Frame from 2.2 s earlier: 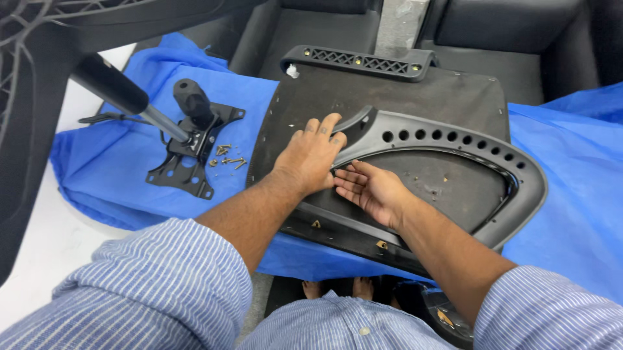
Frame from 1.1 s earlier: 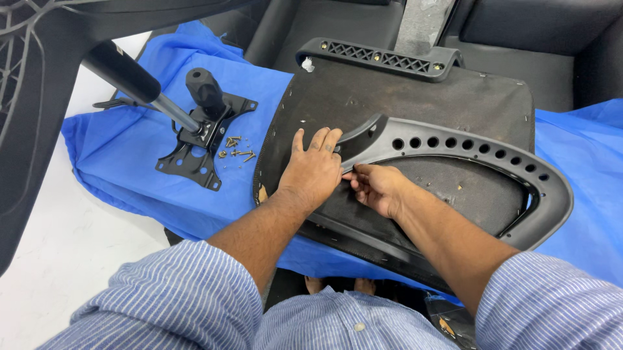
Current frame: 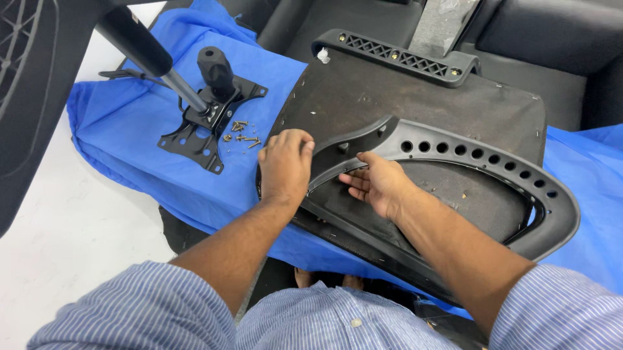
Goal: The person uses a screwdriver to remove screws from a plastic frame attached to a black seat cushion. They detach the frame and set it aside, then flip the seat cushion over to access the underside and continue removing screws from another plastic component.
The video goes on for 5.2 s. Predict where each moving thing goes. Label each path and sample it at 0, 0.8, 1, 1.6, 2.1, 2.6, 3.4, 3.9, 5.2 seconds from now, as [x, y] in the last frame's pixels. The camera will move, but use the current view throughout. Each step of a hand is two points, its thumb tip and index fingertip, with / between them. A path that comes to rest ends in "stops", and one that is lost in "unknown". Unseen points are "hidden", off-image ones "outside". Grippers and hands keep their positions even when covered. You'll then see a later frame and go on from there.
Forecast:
gray plastic armrest frame with round holes: [443, 154] [412, 158] [412, 158] [430, 144] [439, 146] [448, 143] [456, 142] [449, 136] [453, 140]
black-handled screwdriver: hidden hidden [367, 199] [380, 192] [390, 199] stops
left hand: [309, 148]/[307, 146] [223, 149]/[213, 150] [235, 145]/[239, 153] [322, 180]/[306, 146] [323, 178]/[306, 147] [318, 159]/[306, 155] [331, 150]/[319, 146] [324, 145]/[314, 149] [316, 175]/[299, 158]
right hand: [361, 155]/[351, 163] [341, 170]/[338, 179] [368, 173]/[365, 174] [383, 210]/[386, 192] [435, 157]/[428, 158] [437, 150]/[436, 142] [388, 180]/[390, 189] [358, 229]/[360, 218] [359, 224]/[360, 208]

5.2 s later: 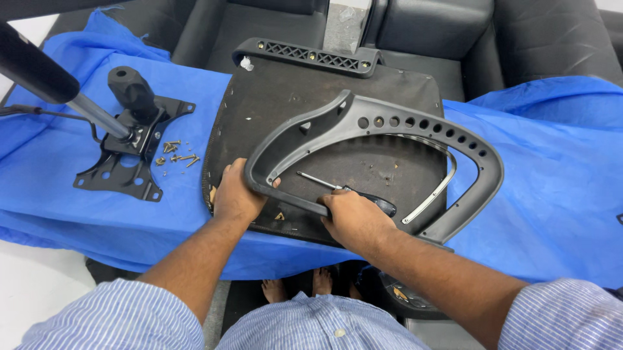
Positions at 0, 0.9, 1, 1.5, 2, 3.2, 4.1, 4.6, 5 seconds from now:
gray plastic armrest frame with round holes: [391, 128] [382, 136] [384, 138] [391, 137] [392, 135] [464, 117] [539, 144] [552, 143] [545, 142]
black-handled screwdriver: [350, 192] [350, 192] [350, 192] [350, 192] [350, 192] [350, 192] [350, 192] [367, 196] [369, 190]
left hand: [272, 183]/[252, 169] [255, 133]/[288, 165] [266, 133]/[293, 166] [286, 169]/[300, 177] [286, 180]/[302, 186] [350, 191]/[363, 198] [354, 211]/[353, 172] [339, 208]/[341, 186] [344, 204]/[344, 188]
right hand: [325, 221]/[322, 206] [325, 227]/[322, 213] [327, 226]/[324, 213] [336, 226]/[334, 213] [326, 167]/[335, 174] [361, 131]/[381, 156] [461, 151]/[457, 169] [468, 168]/[466, 181] [460, 177]/[463, 186]

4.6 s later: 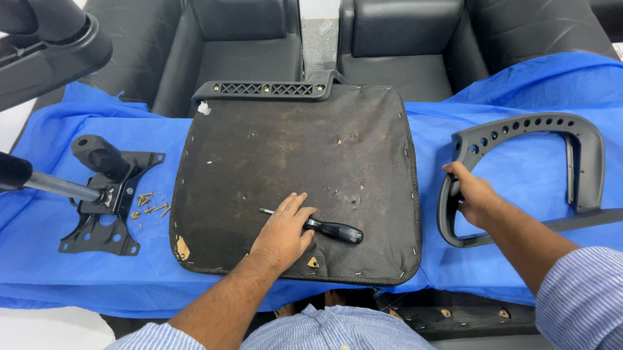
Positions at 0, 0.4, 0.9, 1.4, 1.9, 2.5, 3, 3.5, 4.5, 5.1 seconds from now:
gray plastic armrest frame with round holes: [528, 129] [524, 128] [495, 148] stops
black-handled screwdriver: [316, 226] [314, 221] [313, 215] [307, 214] [303, 204] [136, 223] [126, 248] [97, 237] [112, 237] [112, 237]
left hand: [311, 233]/[312, 210] [313, 229]/[313, 212] [313, 222]/[310, 209] [291, 226]/[282, 198] [224, 232]/[186, 217] [171, 224]/[156, 215] [155, 257]/[146, 237] [145, 245]/[120, 237] [168, 197]/[174, 216] [175, 192]/[168, 213]
right hand: [446, 168]/[448, 181] [442, 177]/[449, 186] [357, 200]/[364, 178] [333, 220]/[334, 204] [334, 210]/[338, 194] [242, 258]/[242, 233] [238, 260]/[243, 247] [246, 253]/[251, 243] [391, 157]/[418, 164] [404, 165]/[418, 178]

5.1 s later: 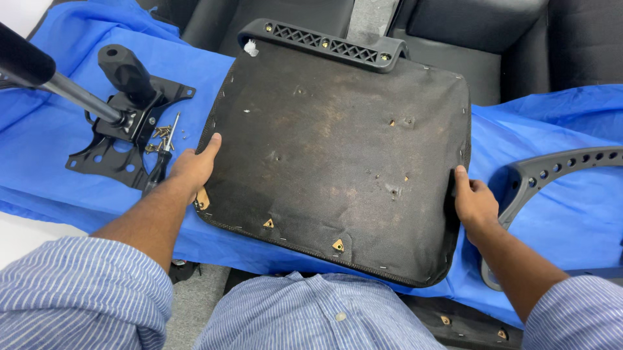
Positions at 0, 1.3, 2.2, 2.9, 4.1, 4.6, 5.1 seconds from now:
black seat cushion with attached armrest: [338, 156] [364, 139] [367, 154] [350, 161] [362, 173] [361, 160] [368, 158]
left hand: [218, 138]/[202, 157] [221, 139]/[216, 152] [229, 164]/[230, 157] [223, 175]/[222, 171] [265, 127]/[237, 73] [291, 98]/[270, 48] [300, 97]/[280, 46]
right hand: [459, 167]/[464, 184] [492, 127]/[499, 155] [489, 98]/[498, 124] [419, 134]/[448, 122] [288, 130]/[276, 82] [404, 178]/[444, 165] [439, 190]/[483, 200]

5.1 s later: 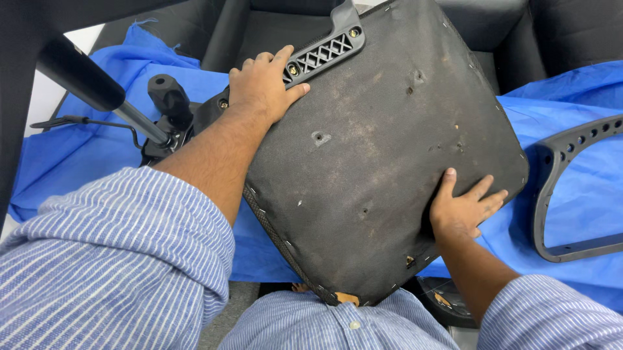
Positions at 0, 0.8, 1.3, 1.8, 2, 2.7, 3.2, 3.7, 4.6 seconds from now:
black seat cushion with attached armrest: [375, 151] [370, 141] [372, 146] [370, 143] [376, 140] [385, 149] [384, 158] [379, 148] [362, 151]
left hand: [308, 91]/[287, 47] [272, 100]/[232, 76] [275, 121]/[237, 100] [274, 130]/[226, 98] [273, 129]/[236, 104] [305, 179]/[250, 164] [291, 135]/[292, 157] [295, 163]/[281, 175] [286, 171]/[267, 193]
right hand: [447, 172]/[491, 179] [463, 159]/[488, 200] [465, 135]/[491, 156] [449, 165]/[470, 199] [457, 154]/[469, 187] [464, 128]/[476, 147] [463, 159]/[481, 184] [464, 121]/[482, 137] [337, 133]/[354, 108]

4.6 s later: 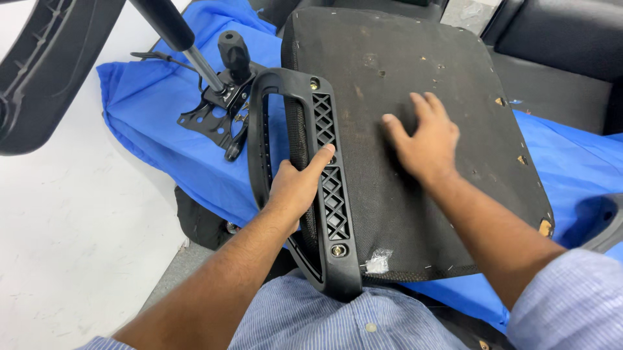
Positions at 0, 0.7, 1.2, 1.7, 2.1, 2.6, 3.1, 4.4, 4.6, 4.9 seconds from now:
black-handled screwdriver: [240, 134] [240, 134] [240, 134] [240, 134] [240, 134] [240, 134] [240, 134] [249, 111] [255, 108] [240, 106]
black seat cushion with attached armrest: [414, 146] [405, 143] [386, 147] [369, 149] [382, 139] [390, 133] [391, 128] [378, 135] stops
left hand: [330, 148]/[305, 166] [331, 92]/[335, 108] [340, 139]/[330, 149] [333, 193]/[327, 192] [342, 199]/[344, 222] [348, 234]/[359, 191] [331, 220]/[334, 175] [243, 136]/[220, 123] [253, 139]/[234, 133] [238, 130]/[230, 135]
right hand: [390, 121]/[416, 98] [307, 195]/[357, 156] [353, 248]/[389, 185] [391, 276]/[389, 206] [397, 262]/[393, 202] [391, 260]/[386, 205] [383, 244]/[386, 201] [335, 183]/[341, 151] [336, 181]/[341, 151] [337, 174]/[343, 149]

